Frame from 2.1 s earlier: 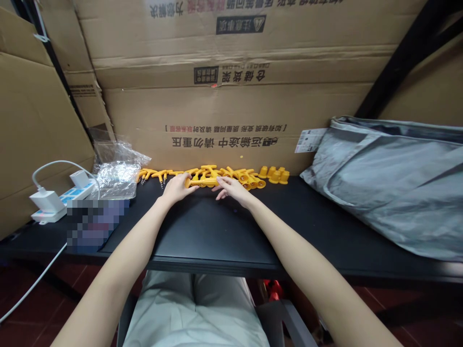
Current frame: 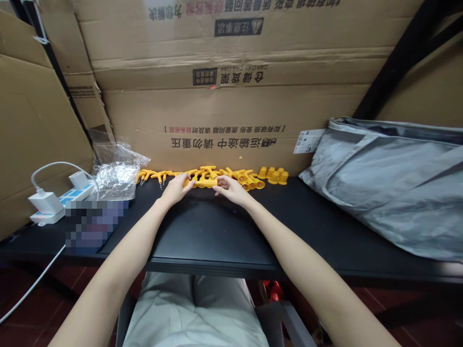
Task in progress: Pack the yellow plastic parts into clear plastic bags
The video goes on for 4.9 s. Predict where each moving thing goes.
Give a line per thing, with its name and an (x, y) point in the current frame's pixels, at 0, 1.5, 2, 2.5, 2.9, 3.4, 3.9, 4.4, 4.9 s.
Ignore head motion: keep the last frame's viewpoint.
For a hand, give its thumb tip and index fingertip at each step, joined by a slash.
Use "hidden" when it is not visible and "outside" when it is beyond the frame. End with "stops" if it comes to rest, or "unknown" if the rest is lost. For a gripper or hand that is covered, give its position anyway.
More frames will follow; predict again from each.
yellow T-handle corkscrew: (195, 181) (195, 179) (210, 167) (206, 167) stops
yellow plastic sleeve cap: (208, 182) (210, 178) (223, 175) (217, 176) (212, 177) (206, 178) stops
yellow T-handle corkscrew: (159, 177) (159, 177) (159, 177) (159, 177) (159, 177) (157, 177) (166, 187) (167, 190) (183, 188)
left hand: (194, 182)/(192, 181) (195, 188)/(193, 173) (173, 186)/(166, 176) (173, 188)/(165, 184) (170, 186)/(166, 184) (165, 186)/(164, 184) (176, 187)/(178, 188) (166, 193)/(165, 187) (178, 192)/(181, 189)
right hand: (213, 186)/(215, 184) (215, 175)/(218, 179) (218, 177)/(222, 170) (209, 180)/(207, 171) (207, 182)/(206, 170) (210, 182)/(207, 167) (225, 181)/(221, 169) unknown

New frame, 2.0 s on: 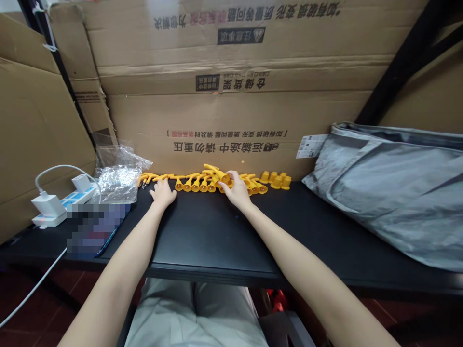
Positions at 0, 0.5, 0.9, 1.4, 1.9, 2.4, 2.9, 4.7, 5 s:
yellow plastic sleeve cap: (226, 179) (219, 180) (214, 181) (208, 182) stops
yellow T-handle corkscrew: (161, 179) (161, 179) (161, 179) (159, 181) (167, 191) (169, 194) (185, 192) (189, 191) (190, 191)
yellow plastic sleeve cap: (276, 182) (276, 182) (276, 182) (276, 182) (276, 182) (276, 182) (276, 182) (275, 181) (267, 168)
left hand: (175, 190)/(168, 180) (174, 191)/(167, 187) (171, 189)/(167, 188) (166, 189)/(166, 188) (178, 191)/(180, 191) (167, 196)/(166, 191) (180, 195)/(183, 193) (187, 195)/(187, 193) (186, 194)/(187, 191)
right hand: (220, 182)/(224, 175) (211, 184)/(209, 175) (209, 185)/(208, 174) (212, 186)/(209, 171) (227, 185)/(224, 173) unknown

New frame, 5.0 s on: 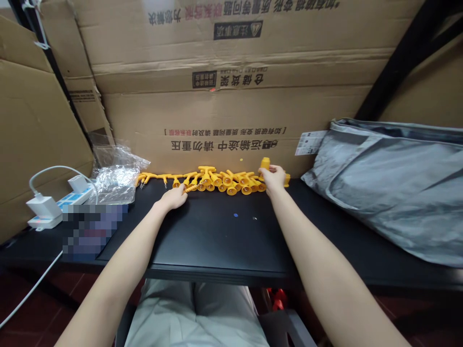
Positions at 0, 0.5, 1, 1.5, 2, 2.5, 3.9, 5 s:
yellow plastic sleeve cap: (265, 166) (220, 178) (219, 182) (210, 186) stops
right hand: (259, 168)/(264, 166) (223, 182)/(221, 174) (224, 186)/(219, 178) (218, 189)/(212, 182) (212, 188)/(210, 179) (211, 187)/(210, 180) stops

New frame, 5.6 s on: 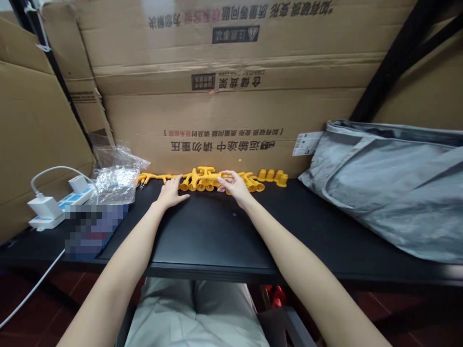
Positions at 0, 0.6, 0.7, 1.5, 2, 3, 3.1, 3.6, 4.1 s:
yellow T-handle corkscrew: (196, 176) (199, 166) (197, 166) (193, 172) (184, 175) stops
yellow plastic sleeve cap: (212, 176) (207, 173) (202, 174) (198, 178) stops
yellow T-handle corkscrew: (165, 178) (165, 178) (165, 178) (165, 178) (165, 189) (168, 194) (168, 195) (169, 195) (173, 191)
yellow plastic sleeve cap: (282, 180) (282, 180) (282, 180) (282, 180) (282, 180) (280, 179) (279, 181) (279, 183) (265, 160)
left hand: (188, 195)/(182, 175) (176, 191)/(169, 183) (176, 191)/(170, 183) (176, 191)/(170, 186) (175, 190)/(175, 192) (167, 192)/(169, 189) (167, 192)/(169, 189) (168, 194)/(168, 190) (169, 191)/(172, 187)
right hand: (217, 178)/(221, 174) (207, 176)/(205, 168) (203, 177)/(199, 171) (201, 185)/(194, 176) (220, 172)/(216, 163) (275, 185)/(279, 175) (273, 183)/(278, 178) (277, 182)/(279, 180) (259, 159)/(264, 155)

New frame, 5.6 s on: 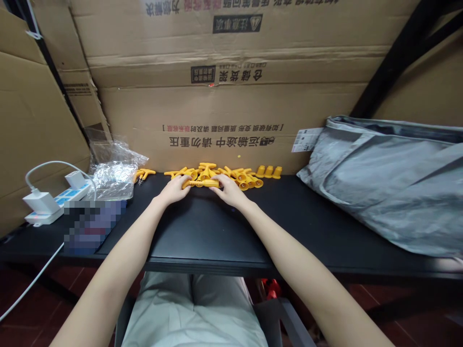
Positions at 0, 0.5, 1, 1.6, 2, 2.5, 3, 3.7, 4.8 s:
right hand: (211, 187)/(208, 181) (212, 187)/(207, 180) (212, 187)/(211, 178) (209, 186)/(213, 178) (212, 178)/(216, 184) (211, 179)/(216, 184) (211, 183)/(213, 178) (212, 186)/(213, 176) (212, 178)/(215, 186)

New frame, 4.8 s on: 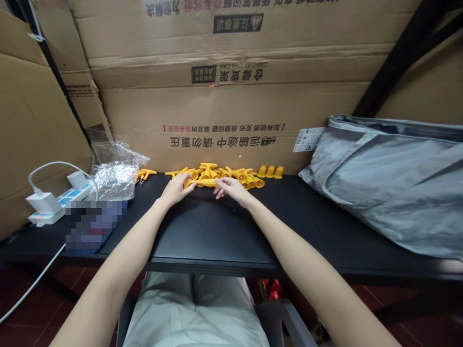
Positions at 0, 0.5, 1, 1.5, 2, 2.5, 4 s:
yellow T-handle corkscrew: (194, 182) (194, 182) (196, 183) (195, 183) (195, 182) (196, 182) (200, 164)
yellow plastic sleeve cap: (208, 182) (210, 182) (212, 183) (210, 183) (208, 183) (209, 183) (205, 172)
left hand: (195, 184)/(193, 180) (196, 184)/(193, 179) (197, 185)/(194, 180) (196, 184)/(193, 180) (196, 184)/(193, 180) (196, 185)/(195, 177) (172, 178)/(170, 177)
right hand: (213, 179)/(216, 186) (214, 174)/(218, 186) (216, 173)/(217, 189) (212, 177)/(211, 181) (212, 181)/(211, 182) (213, 179)/(213, 181) (205, 172)/(197, 166)

